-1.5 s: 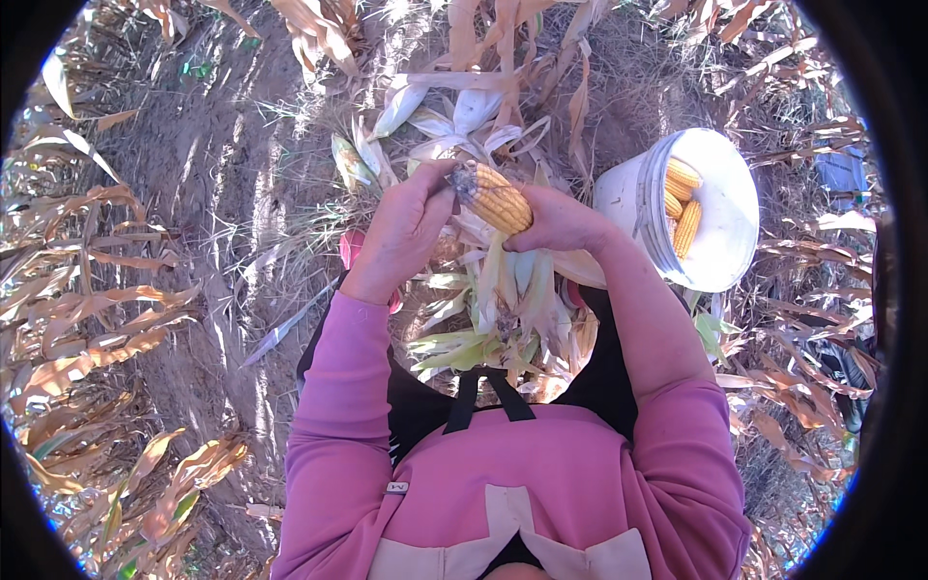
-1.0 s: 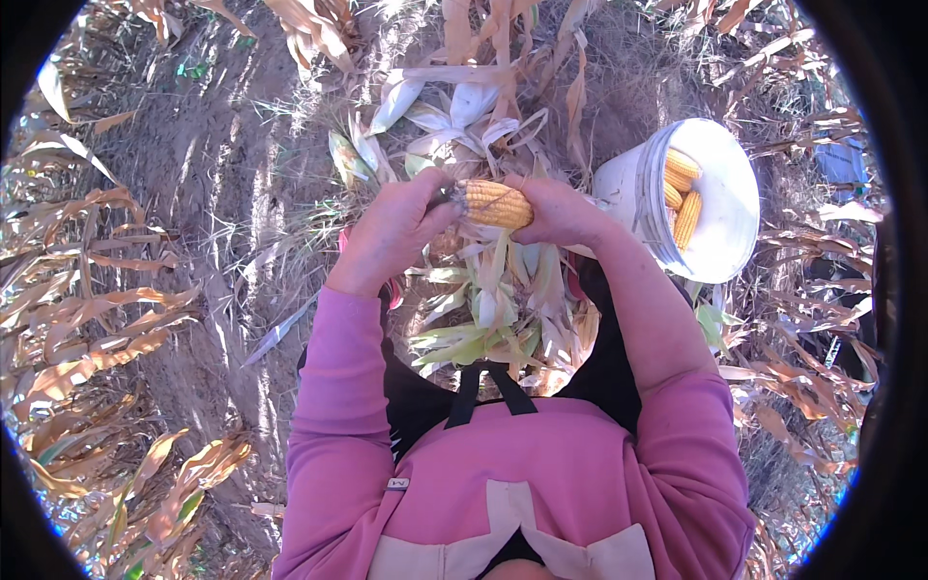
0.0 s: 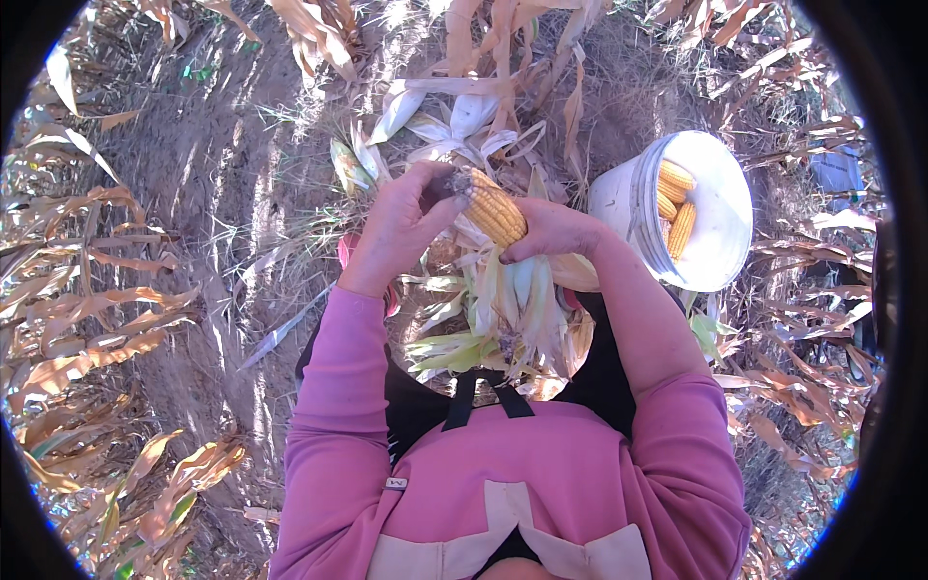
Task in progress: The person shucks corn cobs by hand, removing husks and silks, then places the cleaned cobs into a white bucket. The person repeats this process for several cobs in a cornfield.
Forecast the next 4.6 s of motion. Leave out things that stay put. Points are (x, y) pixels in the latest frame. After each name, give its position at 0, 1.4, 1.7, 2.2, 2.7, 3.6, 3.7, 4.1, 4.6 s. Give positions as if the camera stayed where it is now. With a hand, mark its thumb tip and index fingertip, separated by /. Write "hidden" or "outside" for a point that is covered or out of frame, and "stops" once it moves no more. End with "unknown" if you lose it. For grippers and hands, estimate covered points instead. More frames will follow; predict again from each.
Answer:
yellow corn cob: (490, 206) (492, 202) (490, 209) (487, 212) (490, 209) (496, 198) (496, 197) (497, 187) (492, 205)
pale green corn husk bunch: (522, 293) (517, 300) (521, 302) (517, 303) (521, 290) (557, 225) (558, 225) (549, 226) (501, 314)
left hand: (450, 196)/(457, 178) (449, 193)/(450, 162) (458, 204)/(457, 173) (443, 189)/(443, 175) (438, 180)/(456, 172) (452, 214)/(456, 196) (449, 212)/(452, 193) (445, 198)/(456, 177) (510, 235)/(493, 178)
right hand: (507, 262)/(490, 222) (504, 266)/(491, 232) (505, 268)/(491, 231) (503, 271)/(486, 232) (502, 260)/(488, 223) (520, 205)/(511, 170) (521, 202)/(512, 167) (519, 200)/(513, 164) (492, 278)/(467, 239)

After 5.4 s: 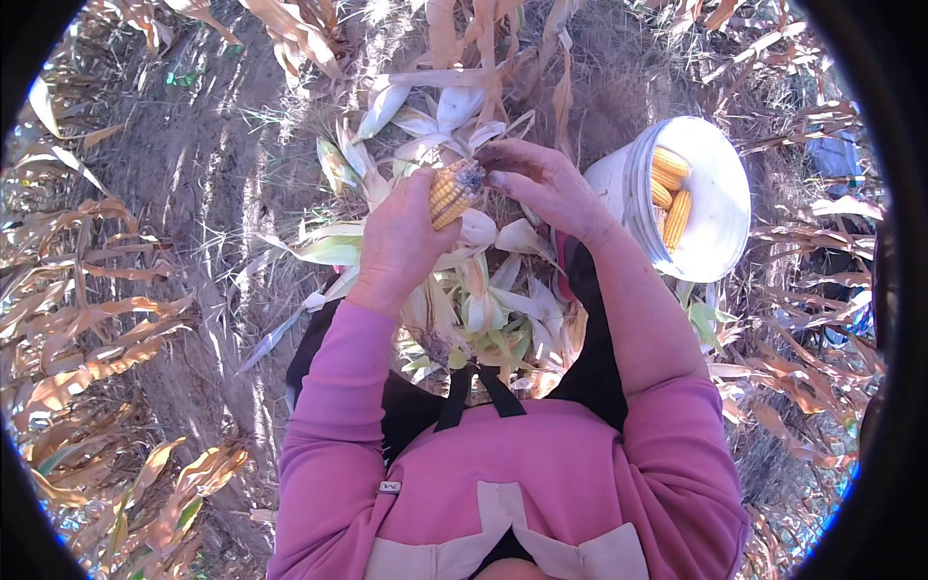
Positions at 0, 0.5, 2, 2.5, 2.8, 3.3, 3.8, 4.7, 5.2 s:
yellow corn cob: (452, 194) (453, 212) (444, 220) (442, 221) (444, 226) (440, 221) (449, 210) stops
pale green corn husk bunch: (406, 284) (349, 260) (390, 310) (390, 311) (362, 298) (384, 311) (348, 266) (349, 270) (396, 306)
left hand: (454, 220)/(431, 175) (444, 238)/(435, 193) (457, 250)/(428, 221) (453, 248)/(427, 219) (442, 261)/(429, 215) (453, 252)/(433, 217) (453, 235)/(434, 194) (452, 242)/(432, 202) (459, 243)/(435, 205)
right hand: (497, 179)/(478, 157) (476, 198)/(471, 181) (475, 216)/(470, 192) (475, 216)/(470, 190) (471, 223)/(473, 202) (486, 172)/(481, 148) (478, 202)/(464, 190) (477, 208)/(470, 190) (499, 173)/(496, 154)

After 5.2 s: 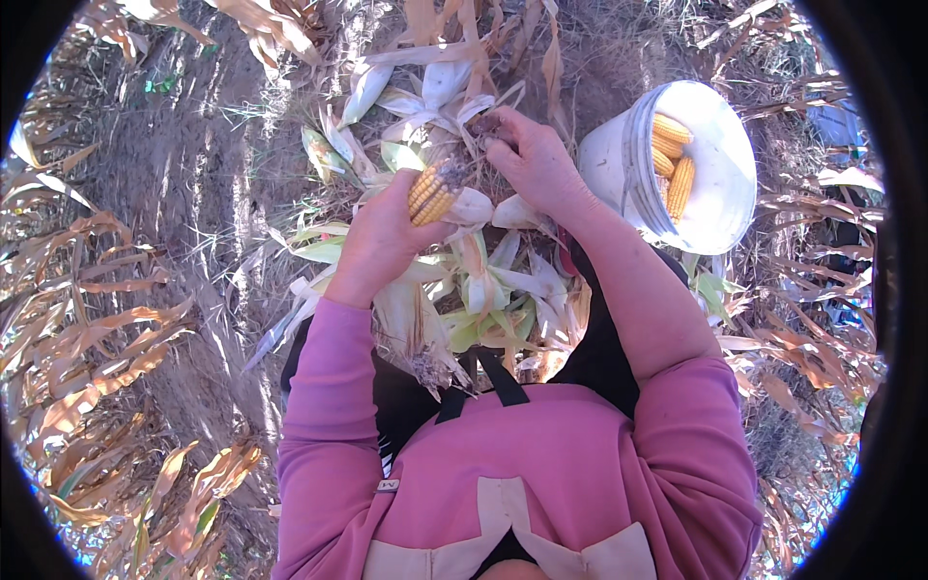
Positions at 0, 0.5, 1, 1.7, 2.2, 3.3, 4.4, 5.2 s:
yellow corn cob: (434, 193) (438, 185) (442, 182) (445, 181) (442, 182) (445, 201) (440, 183) (442, 176)
pale green corn husk bunch: (389, 297) (323, 240) (363, 255) (339, 243) (341, 248) (419, 314) (409, 295) (401, 277)
left hand: (450, 227)/(422, 187) (439, 212)/(420, 158) (450, 215)/(422, 158) (441, 217)/(431, 155) (449, 217)/(430, 152) (470, 226)/(463, 176) (464, 211)/(433, 177) (468, 201)/(425, 175)
right hand: (488, 149)/(484, 128) (466, 168)/(457, 164) (480, 163)/(452, 150) (479, 161)/(464, 150) (471, 167)/(472, 150) (471, 159)/(442, 144) (477, 169)/(470, 151) (475, 167)/(477, 159)

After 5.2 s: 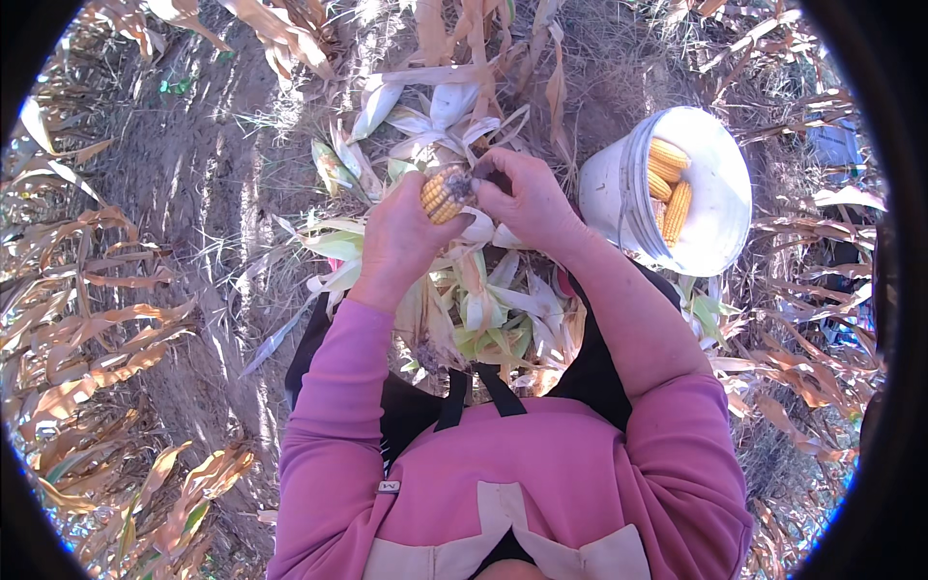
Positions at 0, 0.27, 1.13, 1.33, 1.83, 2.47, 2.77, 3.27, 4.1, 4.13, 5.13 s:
yellow corn cob: (445, 196) (449, 191) (456, 190) (462, 186) (474, 183) (476, 184) (473, 180) (472, 181) (460, 190) stops
pale green corn husk bunch: (403, 290) (411, 289) (489, 273) (497, 263) (515, 209) (515, 210) (498, 261) (500, 261) (520, 254) (521, 254) (513, 270)
left hand: (469, 220)/(429, 194) (474, 214)/(435, 191) (478, 200)/(465, 160) (486, 204)/(463, 157) (463, 212)/(460, 166) (441, 205)/(458, 168) (413, 188)/(430, 172) (421, 184)/(428, 170) (421, 192)/(419, 186) (419, 191)/(418, 185) (430, 194)/(426, 169)
right hand: (477, 188)/(479, 181) (481, 178)/(476, 179) (458, 242)/(462, 149) (458, 227)/(468, 150) (465, 215)/(464, 159) (467, 216)/(467, 158) (463, 221)/(466, 161) (461, 224)/(465, 162) (464, 227)/(464, 178) stops

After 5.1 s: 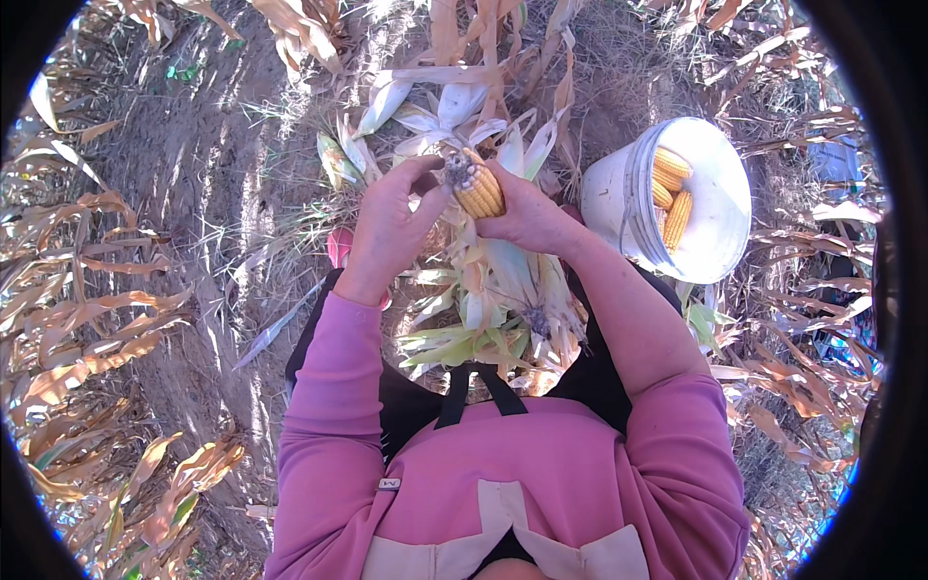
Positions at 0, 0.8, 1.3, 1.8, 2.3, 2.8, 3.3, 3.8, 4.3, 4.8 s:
yellow corn cob: (474, 184) (470, 199) (471, 196) (466, 176) (457, 180) (438, 176) (412, 170) (388, 166) (343, 181) (383, 159)
pale green corn husk bunch: (519, 268) (527, 265) (528, 266) (499, 278) (477, 277) (477, 273) (474, 270) (464, 264) (450, 276) (462, 215)
left hand: (441, 190)/(439, 165) (443, 203)/(440, 174) (407, 173)/(410, 164) (481, 204)/(465, 163) (472, 202)/(462, 169) (450, 181)/(441, 153) (396, 159)/(406, 139) (356, 145)/(382, 133) (273, 155)/(316, 139) (384, 150)/(372, 133)
right hand: (471, 230)/(468, 174) (477, 239)/(472, 192) (473, 240)/(473, 192) (458, 226)/(468, 172) (475, 194)/(480, 174) (514, 140)/(508, 125) (460, 221)/(456, 184) (441, 229)/(434, 184) (440, 236)/(441, 216) (420, 227)/(432, 216)

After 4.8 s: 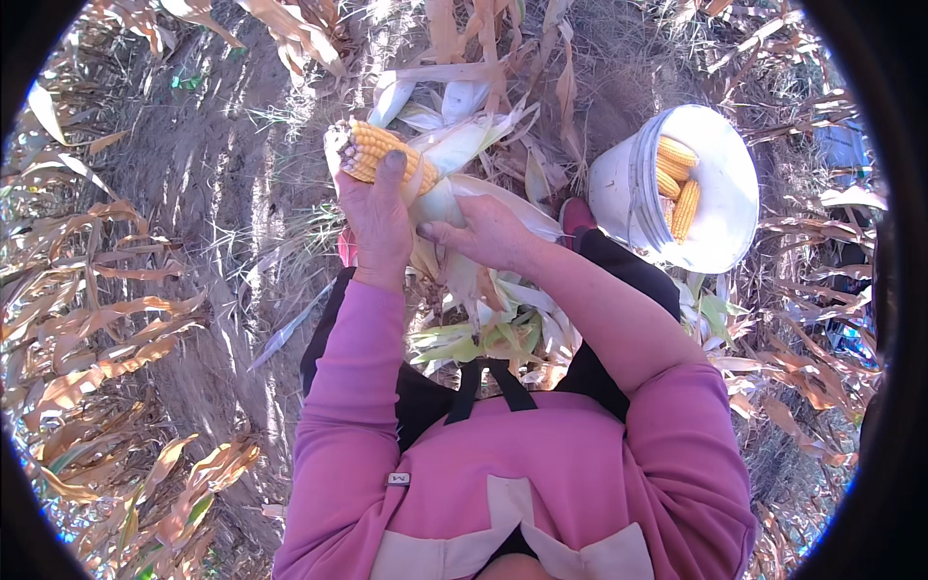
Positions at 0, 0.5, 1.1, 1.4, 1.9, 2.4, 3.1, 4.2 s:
yellow corn cob: (384, 158) (346, 164) (395, 169) (384, 167) (407, 165) (396, 160) (405, 171) (499, 185)
pale green corn husk bunch: (464, 210) (448, 187) (467, 235) (452, 259) (478, 277) (497, 255) (488, 303) (488, 303)
left hand: (384, 149)/(372, 133) (299, 146)/(301, 135) (377, 150)/(376, 138) (344, 137)/(371, 138) (396, 126)/(407, 137) (387, 123)/(383, 128) (364, 139)/(401, 121) (463, 194)/(435, 152)
right hand: (424, 224)/(437, 213) (454, 237)/(458, 218) (430, 237)/(438, 176) (418, 239)/(423, 187) (428, 239)/(434, 204) (444, 250)/(453, 219) (452, 189)/(431, 186) (509, 200)/(496, 170)

